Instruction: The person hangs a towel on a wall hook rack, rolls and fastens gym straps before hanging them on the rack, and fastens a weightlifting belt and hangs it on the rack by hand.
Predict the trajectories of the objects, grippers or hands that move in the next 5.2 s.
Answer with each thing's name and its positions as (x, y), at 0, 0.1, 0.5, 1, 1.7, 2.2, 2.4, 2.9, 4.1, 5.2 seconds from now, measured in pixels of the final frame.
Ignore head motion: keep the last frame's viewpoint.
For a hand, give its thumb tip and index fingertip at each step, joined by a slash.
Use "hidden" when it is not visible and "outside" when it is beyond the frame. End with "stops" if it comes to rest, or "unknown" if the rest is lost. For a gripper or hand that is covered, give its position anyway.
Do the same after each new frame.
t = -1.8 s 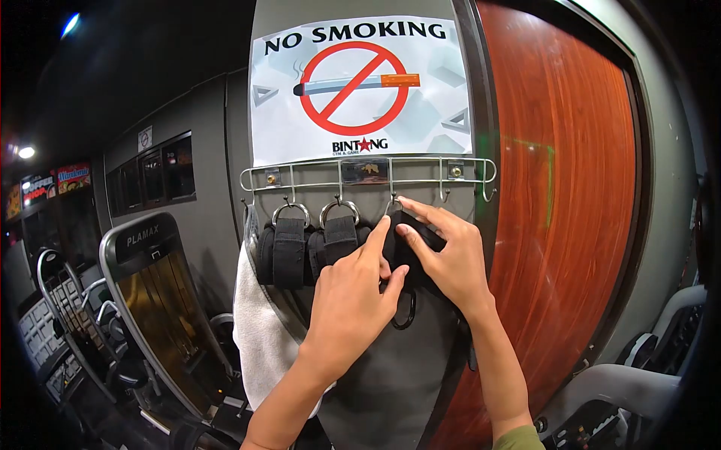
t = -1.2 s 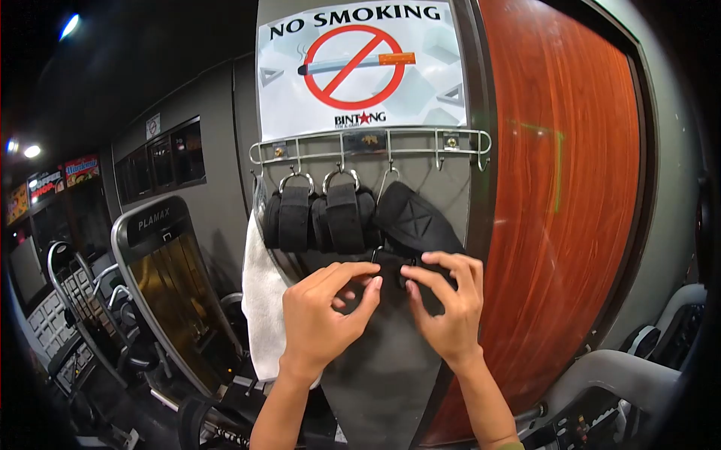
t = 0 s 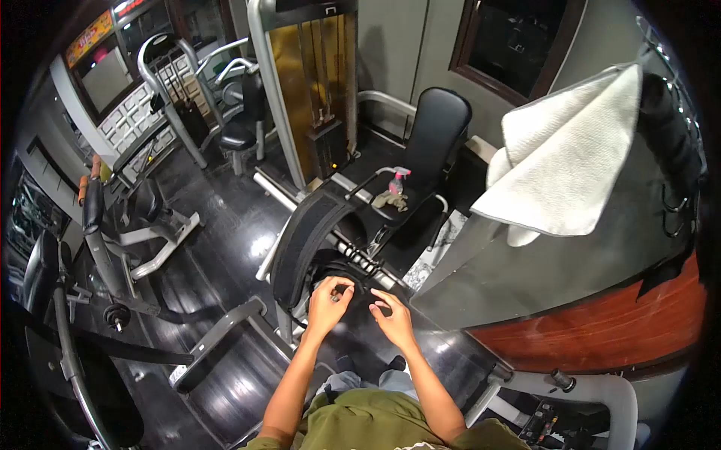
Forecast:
black lifting strap with metal hook: (354, 272) (354, 272) (349, 278) (355, 271) (368, 247) (369, 266) (368, 267) (367, 289) (381, 293) (641, 308)
left hand: (352, 287)/(351, 281) (346, 290)/(342, 277) (344, 281)/(340, 269) (347, 271)/(343, 265) (358, 251)/(352, 242) (353, 274)/(350, 264) (354, 275)/(348, 263) (312, 260)/(337, 271) (344, 258)/(366, 245) (630, 285)/(642, 254)
right hand: (370, 304)/(373, 287) (363, 302)/(369, 286) (358, 293)/(363, 287) (367, 284)/(370, 280) (382, 264)/(383, 258) (391, 279)/(395, 267) (394, 277)/(401, 267) (396, 272)/(400, 264) (402, 257)/(401, 247) (644, 284)/(655, 269)

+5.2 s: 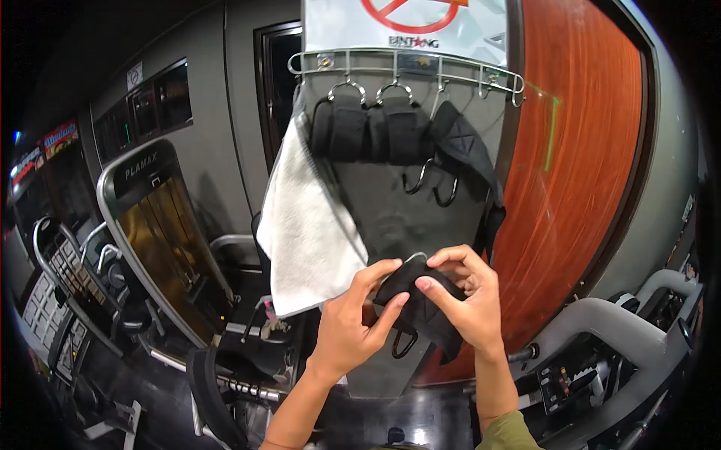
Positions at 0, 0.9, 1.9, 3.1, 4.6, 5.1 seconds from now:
black lifting strap with metal hook: (421, 304) (453, 132) (446, 135) (455, 139) stops
left hand: (401, 293)/(387, 262) (441, 104)/(424, 99) (433, 119)/(422, 119) (377, 219)/(379, 218) (250, 407)/(238, 392) (242, 409)/(236, 396)
right hand: (420, 279)/(429, 254) (458, 100)/(454, 84) (456, 114)/(453, 92) (406, 254)/(403, 242) (264, 400)/(269, 397) (262, 392)/(264, 389)

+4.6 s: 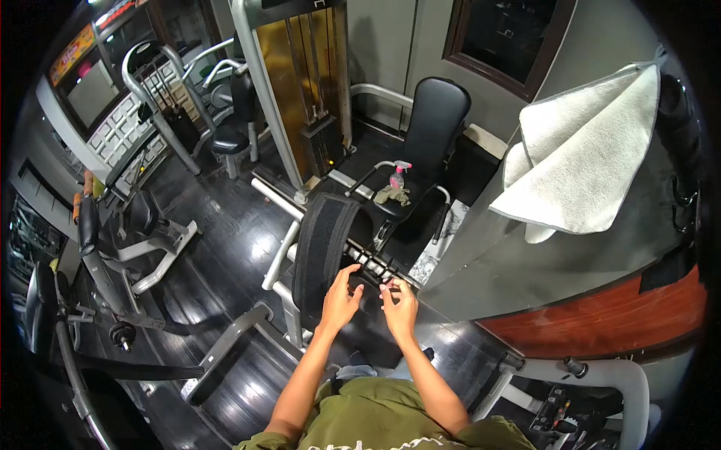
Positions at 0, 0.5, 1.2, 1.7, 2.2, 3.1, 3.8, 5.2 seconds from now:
black lifting strap with metal hook: (372, 288) (375, 288) (391, 295) (425, 329) (468, 331) (587, 314) (638, 307) hidden
left hand: (361, 286)/(357, 263) (356, 287)/(357, 270) (368, 301)/(368, 292) (396, 325)/(396, 312) (484, 326)/(475, 285) (570, 300)/(559, 301) (647, 288)/(647, 277) unknown
right hand: (381, 284)/(387, 281) (391, 276)/(391, 273) (416, 281)/(414, 269) (450, 287)/(444, 270) (477, 316)/(467, 301) (609, 298)/(616, 282) (655, 284)/(667, 264) unknown

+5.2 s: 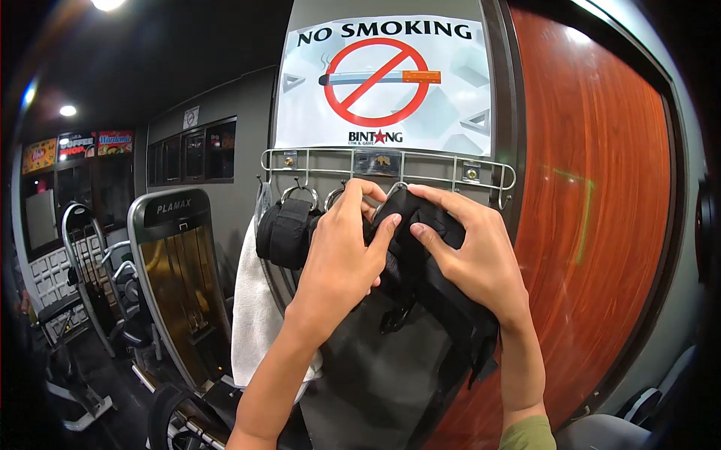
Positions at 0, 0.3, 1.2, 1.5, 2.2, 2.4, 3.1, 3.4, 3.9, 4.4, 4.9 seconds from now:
black lifting strap with metal hook: hidden hidden hidden hidden (197, 438) (197, 438) (198, 446) (203, 442) (200, 445) (236, 438) (306, 442)
left hand: (398, 214)/(378, 200) (395, 225)/(375, 213) (375, 276)/(376, 245) (333, 339)/(334, 323) (191, 427)/(194, 427) (183, 435)/(184, 430) (195, 436)/(191, 430) (197, 433)/(196, 429) (195, 431)/(191, 429) (220, 429)/(216, 429) (294, 443)/(283, 412)
right hand: (421, 223)/(419, 186) (416, 231)/(416, 192) (417, 285)/(418, 251) (364, 373)/(354, 367) (220, 440)/(217, 434) outside/(214, 447) outside/(217, 447) outside/(223, 447) (218, 443)/(224, 443) (248, 425)/(248, 420) (289, 434)/(296, 416)

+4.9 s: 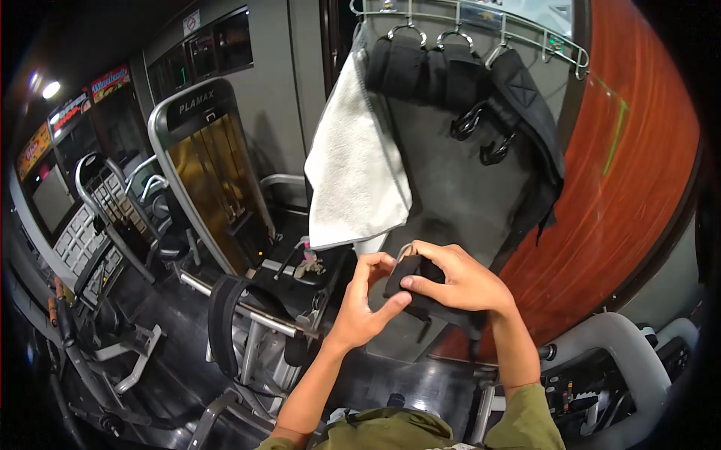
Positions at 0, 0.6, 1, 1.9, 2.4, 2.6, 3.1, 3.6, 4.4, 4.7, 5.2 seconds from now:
black lifting strap with metal hook: (422, 287) (523, 156) (522, 92) (508, 96) (504, 87) (502, 90) stops
wide black weightlifting belt: (224, 318) (224, 318) (224, 318) (224, 318) (224, 318) (224, 318) (224, 318) (224, 318) (233, 310) (242, 326) (242, 330)
left hand: (408, 292)/(390, 259) (499, 139)/(500, 122) (505, 71)/(503, 54) (497, 84)/(491, 63) (493, 89)/(496, 65) (498, 91)/(500, 70) (443, 177)/(445, 164) (267, 306)/(267, 300) (249, 352)/(210, 329) (247, 369)/(215, 335) (239, 370)/(204, 333)
right hand: (405, 280)/(405, 261) (527, 122)/(530, 106) (526, 57)/(526, 45) (512, 68)/(515, 47) (513, 81)/(519, 56) (514, 100)/(528, 64) (453, 226)/(450, 210) (285, 307)/(279, 295) (236, 325)/(238, 325) (247, 339)/(249, 337) (280, 329)/(291, 316)

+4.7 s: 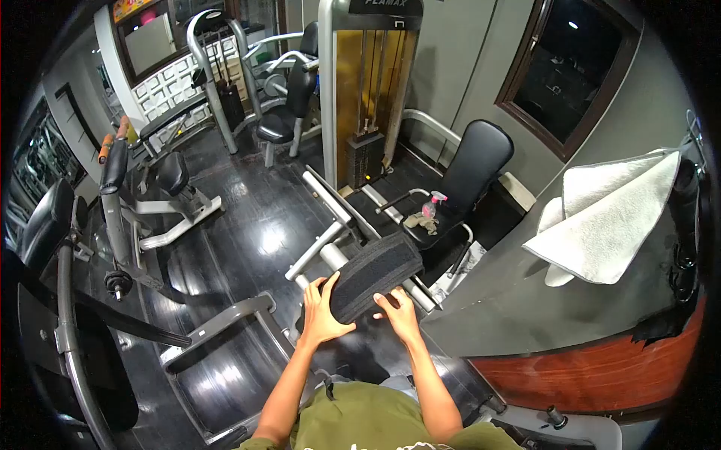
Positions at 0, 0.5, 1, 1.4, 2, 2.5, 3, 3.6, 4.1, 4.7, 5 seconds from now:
wide black weightlifting belt: (375, 273) (397, 290) (384, 251) (401, 229) (392, 278) (317, 291) (332, 300) (345, 322) (350, 333) (344, 327) (340, 344)
left hand: (352, 320)/(336, 270) (375, 339)/(355, 281) (356, 349)/(334, 280) (348, 355)/(317, 292) (311, 334)/(301, 298) (268, 355)/(280, 331) (254, 350)/(284, 346) (309, 310)/(331, 297) (313, 308)/(322, 300) (289, 296)/(310, 286) (270, 329)/(269, 283)
right hand: (376, 292)/(375, 288) (431, 303)/(450, 296) (448, 297)/(453, 276) (479, 288)/(480, 278) (452, 249)/(456, 237) (370, 259)/(374, 236) (370, 303)/(366, 309) (372, 319)/(367, 307) (409, 307)/(407, 300) (388, 285)/(384, 287) (409, 297)/(408, 302)

